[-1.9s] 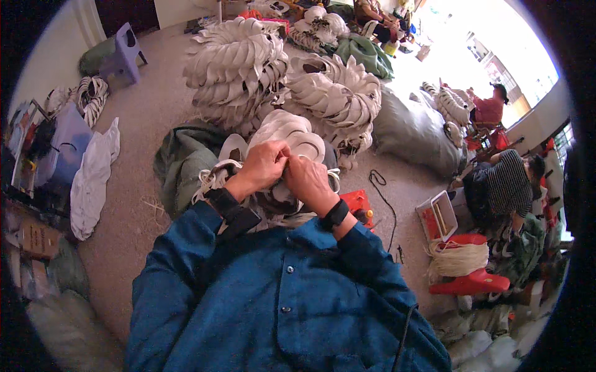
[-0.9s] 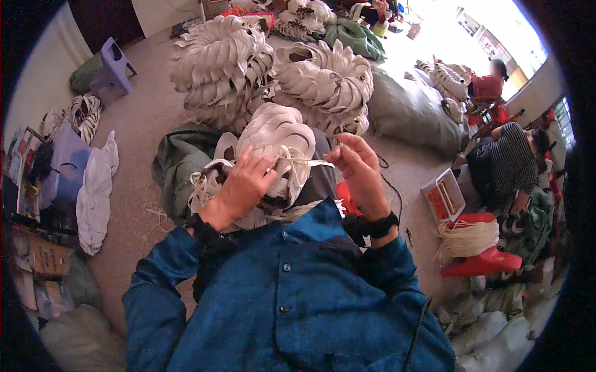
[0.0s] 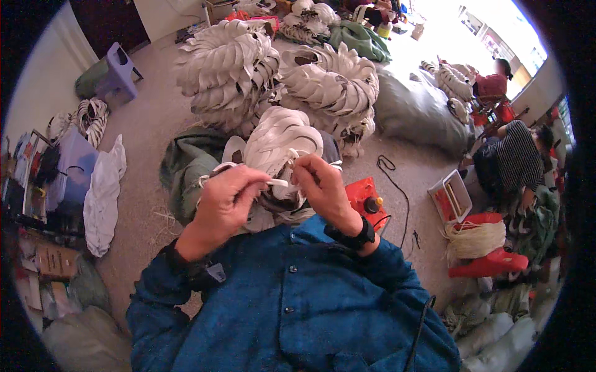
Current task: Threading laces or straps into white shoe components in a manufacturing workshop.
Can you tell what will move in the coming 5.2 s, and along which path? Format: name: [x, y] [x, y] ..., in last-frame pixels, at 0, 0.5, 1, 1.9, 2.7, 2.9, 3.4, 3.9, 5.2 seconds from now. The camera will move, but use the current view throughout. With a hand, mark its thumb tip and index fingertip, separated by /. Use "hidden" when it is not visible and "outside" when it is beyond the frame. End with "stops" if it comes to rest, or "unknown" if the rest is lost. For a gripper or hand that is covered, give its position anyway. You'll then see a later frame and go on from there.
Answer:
white shoelace: [278, 182] [294, 164] [304, 178] [361, 192] [300, 172] [299, 173] [300, 175] [298, 165] [293, 161]
stack of white shoe uppers: [283, 153] [283, 153] [279, 147] [279, 151] [268, 149] [268, 149] [269, 149] [272, 150] [280, 151]
left hand: [260, 183]/[263, 178] [274, 175]/[278, 169] [302, 184]/[282, 144] [328, 209]/[332, 187] [291, 197]/[292, 189] [287, 195]/[288, 187] [286, 197]/[288, 187] [282, 199]/[288, 187] [280, 197]/[284, 189]
right hand: [295, 170]/[293, 166] [285, 181]/[282, 175] [307, 154]/[302, 154] [514, 136]/[507, 129] [297, 153]/[300, 150] [297, 154]/[300, 151] [298, 151]/[298, 151] [280, 138]/[283, 140] [311, 172]/[312, 166]

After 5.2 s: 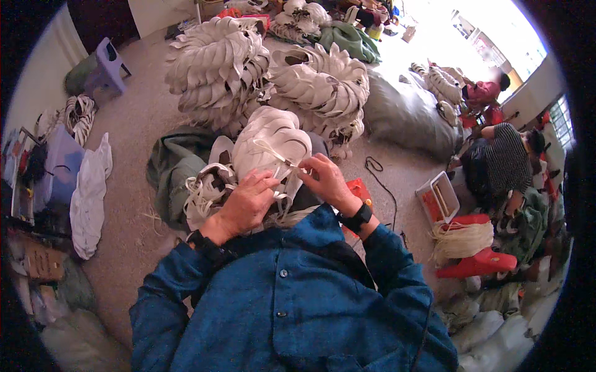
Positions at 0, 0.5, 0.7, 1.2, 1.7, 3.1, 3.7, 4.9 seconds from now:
white shoelace: [284, 163] [285, 163] [288, 165] [288, 167] [269, 179] [268, 180] [269, 177] [271, 176]
left hand: [271, 200]/[275, 191] [270, 199]/[274, 191] [271, 200]/[274, 191] [266, 198]/[272, 189] [263, 186]/[269, 188] [262, 197]/[260, 191] [260, 191]/[259, 184] [262, 193]/[261, 185]
right hand: [302, 174]/[303, 168] [297, 177]/[299, 172] [309, 164]/[308, 160] [305, 187]/[308, 183] [287, 132]/[293, 138] [296, 177]/[297, 173] [298, 173]/[295, 168] [300, 168]/[303, 163]

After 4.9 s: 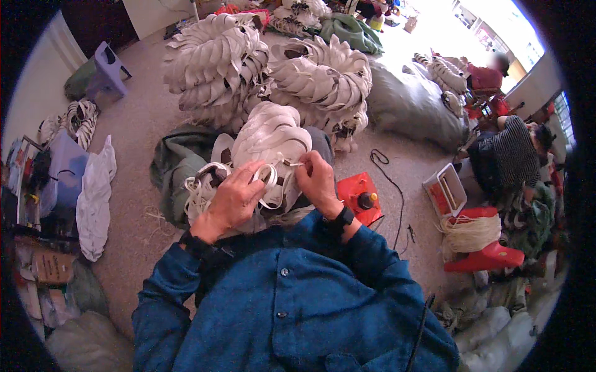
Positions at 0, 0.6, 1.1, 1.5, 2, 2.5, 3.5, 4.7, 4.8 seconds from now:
white shoelace: [271, 175] [263, 219] [260, 231] [255, 235] [255, 231] [274, 239] [263, 204] [303, 241] [304, 241]
left hand: [262, 192]/[261, 185] [249, 232]/[262, 251] [233, 255]/[241, 268] [220, 283]/[228, 302] [235, 295]/[247, 301] [283, 327]/[292, 321] [219, 263]/[255, 266] [327, 323]/[334, 321] [326, 323]/[333, 321]
right hand: [301, 165]/[304, 159] [300, 177]/[299, 168] [291, 134]/[302, 138] [285, 126]/[298, 129] [304, 132]/[308, 130] [314, 187]/[314, 184] [278, 198]/[284, 174] [291, 179]/[280, 186] [291, 178]/[280, 185]

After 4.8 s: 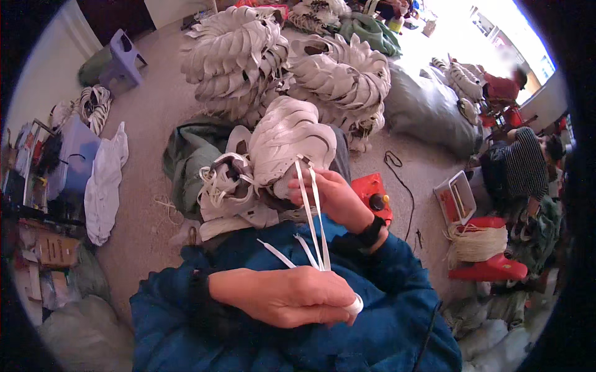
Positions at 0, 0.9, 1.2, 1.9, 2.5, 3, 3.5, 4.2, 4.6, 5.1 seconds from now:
white shoelace: [319, 237] [265, 208] [292, 206] [293, 198] [294, 191] [304, 168] [305, 167] [295, 170] [291, 166] [275, 161]
left hand: [337, 321]/[344, 320] [228, 183]/[239, 188] [278, 185]/[274, 175] [295, 186]/[292, 186] [276, 187]/[281, 187] [219, 147]/[221, 145] [226, 144]/[226, 138] [301, 194]/[299, 175] [303, 194]/[303, 174] [305, 188]/[306, 170]
right hand: [308, 173]/[296, 179] [303, 185]/[291, 184] [299, 191]/[289, 193] [298, 204]/[291, 209] [311, 203]/[304, 210] [402, 195]/[398, 205] [458, 215]/[454, 218] [348, 186]/[342, 186] [315, 182]/[315, 187] [311, 176]/[315, 173]

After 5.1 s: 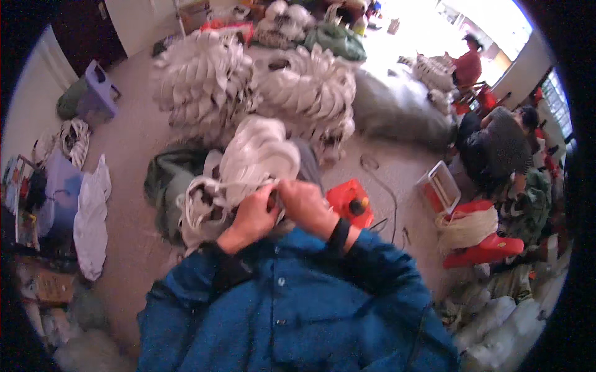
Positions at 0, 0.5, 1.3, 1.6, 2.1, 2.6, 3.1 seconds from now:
white shoelace: [247, 183] [248, 176] [226, 184] [223, 210] [270, 186] [280, 190] [272, 187]
left hand: [278, 205]/[277, 188] [264, 189]/[275, 184] [175, 196]/[180, 193] [182, 231]/[183, 226] [258, 189]/[259, 180] [266, 186]/[271, 179] [261, 194]/[263, 185]
right hand: [284, 193]/[287, 189] [270, 186]/[283, 188] [279, 189]/[286, 180] [284, 186]/[288, 179] [281, 197]/[282, 192] [282, 193]/[282, 198] [272, 201]/[285, 197]

